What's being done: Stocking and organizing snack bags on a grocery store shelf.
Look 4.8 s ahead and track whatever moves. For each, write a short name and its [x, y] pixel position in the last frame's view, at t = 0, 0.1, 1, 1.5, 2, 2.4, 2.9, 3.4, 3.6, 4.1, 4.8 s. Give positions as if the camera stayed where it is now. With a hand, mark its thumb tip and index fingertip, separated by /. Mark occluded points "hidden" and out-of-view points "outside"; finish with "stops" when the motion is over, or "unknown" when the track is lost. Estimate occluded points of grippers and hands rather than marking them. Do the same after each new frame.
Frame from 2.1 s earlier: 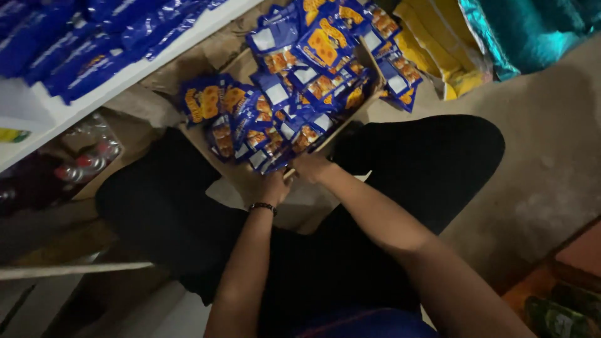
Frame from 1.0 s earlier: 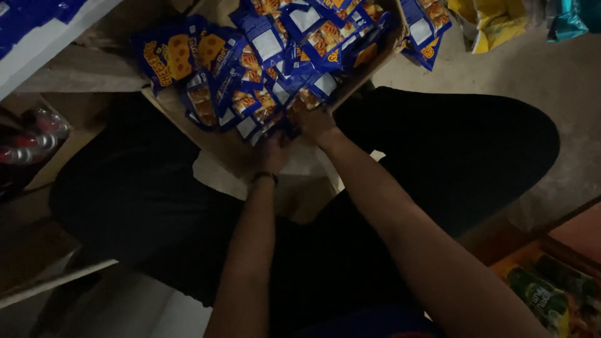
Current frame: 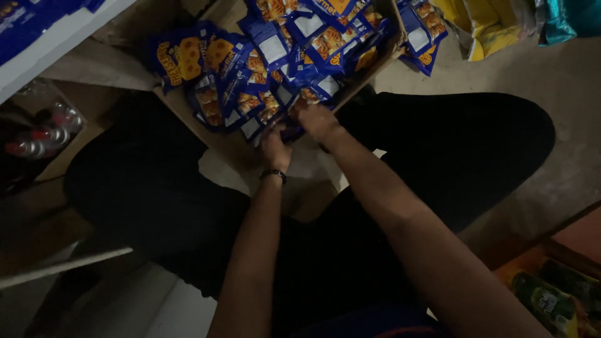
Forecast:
blue Cheesemiss Gourmet packet: [286, 130] [286, 130] [287, 127] [276, 113] [283, 132] [289, 138] [285, 133] [273, 127] [270, 125] [262, 118] [273, 109]
left hand: [284, 141]/[284, 126] [288, 140]/[285, 123] [273, 116]/[269, 123] [242, 112]/[249, 101] [278, 123]/[269, 114] [286, 125]/[278, 125] [266, 120]/[260, 113] [247, 119]/[246, 113] [249, 120]/[245, 112] [261, 126]/[253, 115] [273, 140]/[260, 111]
right hand: [312, 123]/[307, 121] [312, 120]/[307, 118] [298, 128]/[295, 106] [293, 93]/[286, 95] [272, 104]/[271, 80] [269, 100]/[271, 99] [280, 90]/[291, 78] [288, 96]/[286, 100] [284, 98]/[285, 107] [279, 115]/[284, 103] [285, 92]/[280, 85]

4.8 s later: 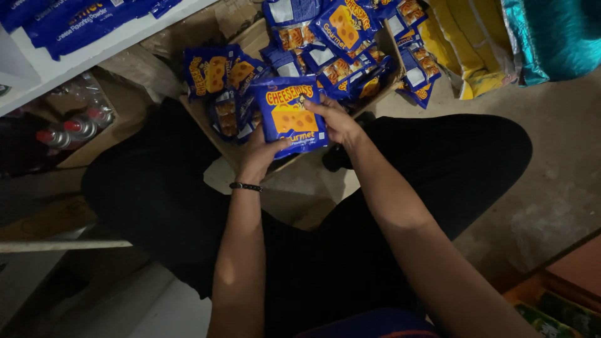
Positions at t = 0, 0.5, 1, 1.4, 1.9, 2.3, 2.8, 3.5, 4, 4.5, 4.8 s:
blue Cheesemiss Gourmet packet: [292, 115] [295, 120] [292, 128] [285, 131] [286, 130] [289, 132] [295, 138] [293, 134] [293, 135] [293, 127] [292, 124]
left hand: [289, 142]/[280, 116] [283, 126]/[273, 110] [277, 124]/[276, 114] [282, 132]/[271, 118] [266, 126]/[263, 118] [262, 121]/[263, 115] [277, 126]/[277, 118] [271, 123]/[270, 115] [268, 122]/[275, 117] [263, 121]/[270, 110] [264, 120]/[267, 110]
right hand: [305, 101]/[300, 96] [308, 97]/[301, 91] [305, 95]/[298, 97] [295, 111]/[297, 114] [296, 114]/[302, 107] [300, 111]/[298, 106] [299, 110]/[309, 105] [295, 107]/[296, 98] [294, 120]/[293, 102] [303, 117]/[302, 92] [307, 110]/[307, 90]

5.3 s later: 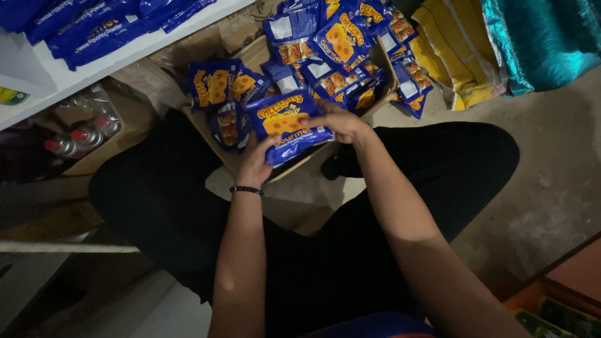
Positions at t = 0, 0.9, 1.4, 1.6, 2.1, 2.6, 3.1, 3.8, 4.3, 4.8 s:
blue Cheesemiss Gourmet packet: [286, 125] [265, 126] [259, 131] [252, 133] [162, 83] outside outside outside outside outside
left hand: [278, 136]/[269, 116] [247, 141]/[226, 118] [237, 150]/[208, 114] [230, 149]/[201, 116] [153, 111]/[108, 60] outside outside outside outside outside
right hand: [303, 121]/[309, 101] [303, 130]/[294, 95] [303, 127]/[285, 85] [300, 133]/[279, 91] [250, 94]/[232, 20] outside outside outside outside outside

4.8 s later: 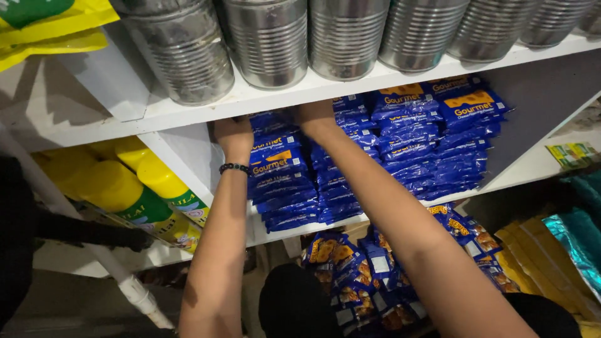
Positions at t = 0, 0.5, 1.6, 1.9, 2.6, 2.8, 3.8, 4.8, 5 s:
blue Cheesemiss Gourmet packet: [269, 120] [275, 123] [315, 133] hidden hidden hidden hidden hidden hidden
left hand: [243, 109]/[232, 101] [260, 115]/[248, 107] outside outside outside outside [360, 298]/[356, 295] [371, 302]/[370, 299] [380, 293]/[375, 296]
right hand: [287, 98]/[289, 84] [281, 106]/[283, 93] [398, 299]/[394, 291] [401, 308]/[397, 300] [408, 332]/[398, 316] [416, 327]/[403, 315] [398, 297]/[396, 290] [385, 306]/[378, 297] [385, 300]/[382, 297]

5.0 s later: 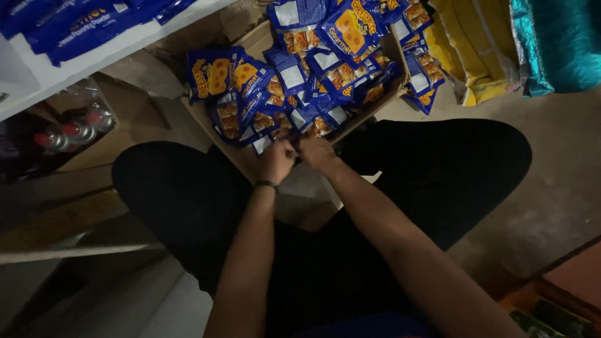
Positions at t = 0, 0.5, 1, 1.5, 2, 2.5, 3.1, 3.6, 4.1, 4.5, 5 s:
blue Cheesemiss Gourmet packet: [293, 145] [282, 140] [296, 133] [301, 134] [301, 139] [308, 128] [290, 126] [301, 160] [324, 123] [320, 109] [306, 108]
left hand: [294, 146]/[290, 149] [258, 127]/[275, 126] [282, 135]/[278, 117] [282, 130]/[282, 120] [265, 122]/[276, 118] [290, 141]/[287, 121] [296, 128]/[282, 101] [303, 151]/[299, 131] [294, 139]/[295, 120] [312, 136]/[302, 108] [303, 139]/[295, 112]
right hand: [305, 150]/[302, 147] [310, 140]/[295, 128] [320, 103]/[322, 94] [315, 109]/[316, 110] [314, 107]/[314, 107] [331, 93]/[330, 94] [308, 127]/[294, 100] [314, 133]/[300, 123] [340, 64]/[347, 59] [348, 42]/[350, 41] [319, 114]/[321, 67]

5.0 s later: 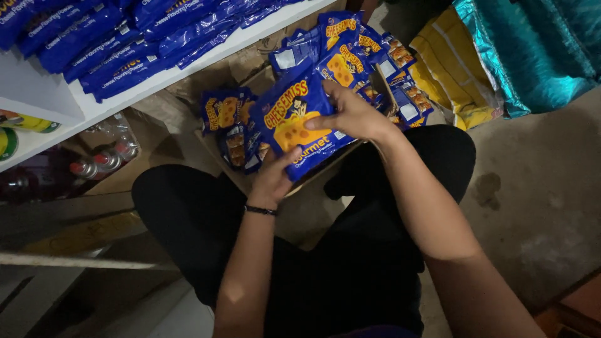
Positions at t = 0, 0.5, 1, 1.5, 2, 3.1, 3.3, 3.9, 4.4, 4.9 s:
blue Cheesemiss Gourmet packet: [299, 123] [294, 123] [296, 130] [300, 136] [303, 137] [296, 126] [295, 123] [284, 114] [294, 110] [312, 52]
left hand: [297, 150]/[290, 128] [296, 151]/[281, 123] [284, 148]/[282, 129] [283, 144]/[283, 128] [276, 137]/[286, 124] [289, 143]/[274, 122] [295, 149]/[276, 121] [284, 144]/[262, 117] [273, 133]/[267, 114] [292, 100]/[276, 62]
right hand: [308, 126]/[310, 89] [310, 122]/[320, 91] [310, 118]/[305, 112] [316, 93]/[319, 105] [321, 84]/[321, 91] [307, 128]/[320, 87] [306, 131]/[317, 89] [310, 134]/[306, 100] [326, 126]/[321, 87] [358, 69]/[347, 20]

